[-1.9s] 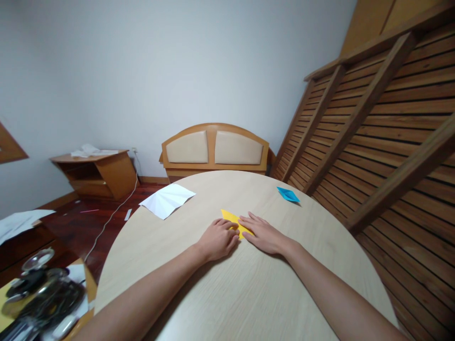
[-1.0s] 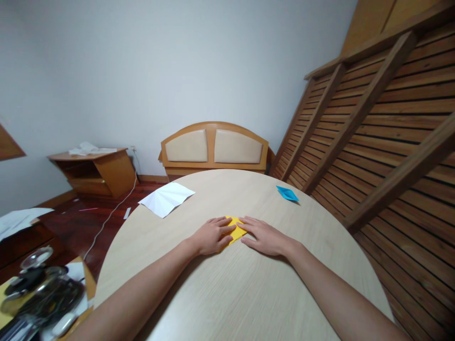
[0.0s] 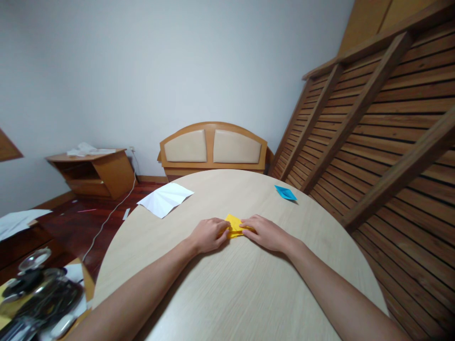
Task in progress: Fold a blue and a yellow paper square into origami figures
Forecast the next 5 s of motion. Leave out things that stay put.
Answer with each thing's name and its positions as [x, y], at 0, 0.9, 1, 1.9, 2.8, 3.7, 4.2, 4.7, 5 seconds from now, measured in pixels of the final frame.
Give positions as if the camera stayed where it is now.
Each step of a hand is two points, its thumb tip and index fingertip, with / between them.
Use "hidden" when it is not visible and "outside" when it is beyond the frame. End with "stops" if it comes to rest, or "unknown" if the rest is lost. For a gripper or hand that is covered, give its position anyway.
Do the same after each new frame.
left hand: [228, 232]/[232, 231] [225, 227]/[231, 224] [223, 226]/[230, 223] [225, 224]/[230, 211] [236, 238]/[244, 236] [234, 244]/[236, 223] [235, 246]/[235, 222] [235, 245]/[235, 221] [232, 238]/[229, 218]
right hand: [242, 232]/[239, 233] [243, 225]/[239, 225] [244, 223]/[238, 221] [247, 213]/[239, 206] [246, 220]/[243, 213] [236, 238]/[236, 218] [235, 238]/[237, 217] [243, 236]/[244, 216] [247, 229]/[244, 219]

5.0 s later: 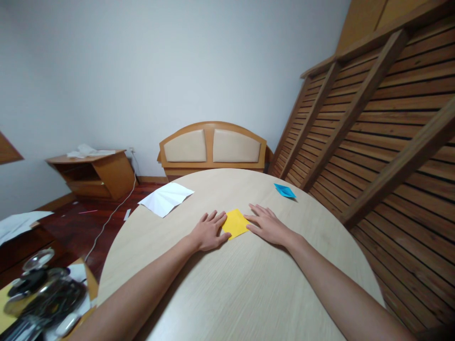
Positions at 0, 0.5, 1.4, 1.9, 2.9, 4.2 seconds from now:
left hand: [232, 235]/[229, 216] [234, 241]/[230, 216] [224, 223]/[227, 222] [226, 226]/[230, 224] [231, 234]/[233, 227] [233, 247]/[236, 232]
right hand: [247, 226]/[244, 216] [237, 231]/[231, 221] [236, 244]/[227, 234] [232, 249]/[222, 239] [250, 218]/[252, 222] [244, 228]/[239, 221]

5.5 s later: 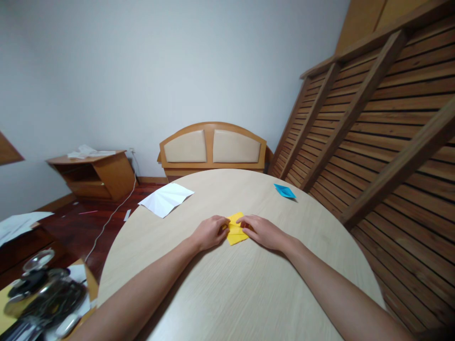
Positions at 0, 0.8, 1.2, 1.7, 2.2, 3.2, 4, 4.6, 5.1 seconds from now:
yellow origami paper: [235, 228] [234, 227] [234, 225] [237, 226] [240, 230] [243, 238] stops
right hand: [243, 228]/[237, 226] [246, 237]/[234, 236] [245, 236]/[234, 235] [254, 227]/[242, 222] [255, 228]/[241, 226] [244, 230]/[237, 221] [244, 224]/[243, 212] [249, 226]/[249, 213] [243, 250]/[239, 217]

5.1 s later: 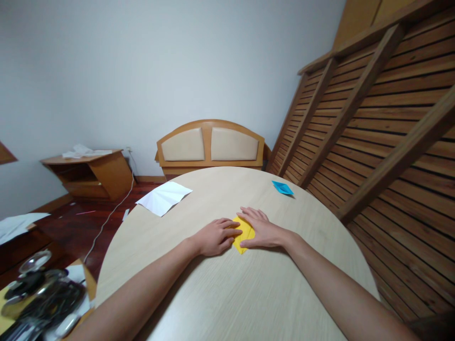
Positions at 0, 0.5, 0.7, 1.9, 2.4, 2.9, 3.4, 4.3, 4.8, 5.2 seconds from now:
yellow origami paper: [244, 234] [243, 234] [243, 233] [244, 234] [243, 233] [238, 229] [234, 226] [234, 222] stops
left hand: [234, 240]/[244, 234] [234, 240]/[244, 234] [233, 240]/[244, 234] [234, 240]/[244, 235] [234, 241]/[243, 233] [233, 236]/[233, 230] [231, 231]/[229, 227] [229, 231]/[232, 229] [229, 234]/[232, 226] [229, 231]/[234, 219]
right hand: [241, 247]/[237, 214] [241, 250]/[235, 216] [242, 236]/[239, 212] [248, 223]/[248, 211] [240, 243]/[235, 218] [240, 239]/[235, 223] [241, 242]/[235, 229] [242, 234]/[235, 224] [239, 228]/[236, 228] [241, 222]/[237, 224]

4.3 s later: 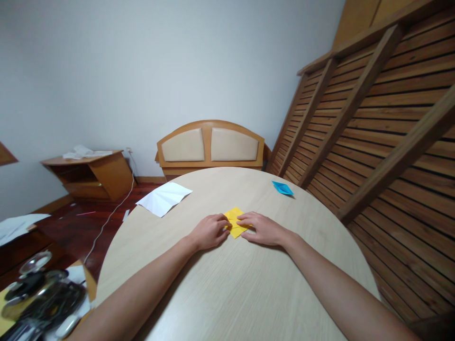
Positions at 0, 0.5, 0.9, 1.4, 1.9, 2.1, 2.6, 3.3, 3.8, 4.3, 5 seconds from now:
left hand: [229, 231]/[232, 230] [229, 234]/[232, 226] [229, 232]/[235, 219] [224, 221]/[225, 225] [224, 214]/[224, 203] [225, 216]/[223, 204] [230, 231]/[236, 226] [231, 237]/[235, 235] [231, 240]/[234, 236] [232, 235]/[236, 236] [232, 234]/[233, 233]
right hand: [242, 234]/[235, 224] [240, 228]/[236, 228] [241, 222]/[238, 224] [243, 221]/[239, 219] [242, 213]/[239, 207] [242, 215]/[240, 208] [244, 220]/[242, 211] [243, 241]/[235, 232] [245, 240]/[238, 233] [245, 238]/[238, 233] [241, 229]/[240, 233]

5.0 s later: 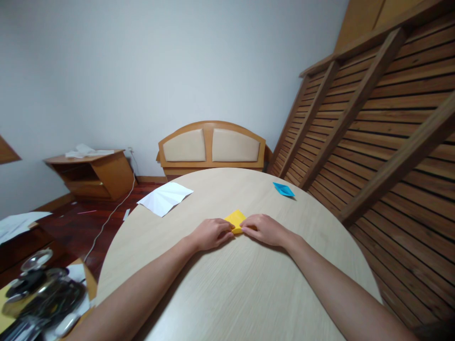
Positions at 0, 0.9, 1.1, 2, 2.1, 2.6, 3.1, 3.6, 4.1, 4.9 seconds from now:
yellow origami paper: [237, 223] [237, 220] [238, 220] [243, 235] [243, 235] [237, 232] [237, 234] [236, 233] [238, 234] [238, 236]
left hand: [233, 235]/[234, 233] [233, 234]/[237, 234] [232, 233]/[236, 234] [231, 241]/[237, 240] [231, 241]/[237, 241] [231, 234]/[232, 233] [231, 247]/[239, 229] [230, 252]/[240, 229] [233, 252]/[242, 231] [234, 241]/[245, 234]
right hand: [242, 230]/[241, 234] [239, 227]/[238, 222] [243, 226]/[240, 215] [244, 227]/[239, 222] [244, 227]/[240, 223] [251, 233]/[241, 231] [250, 233]/[241, 233] [241, 230]/[242, 228] [241, 229]/[239, 221] [234, 254]/[227, 217]

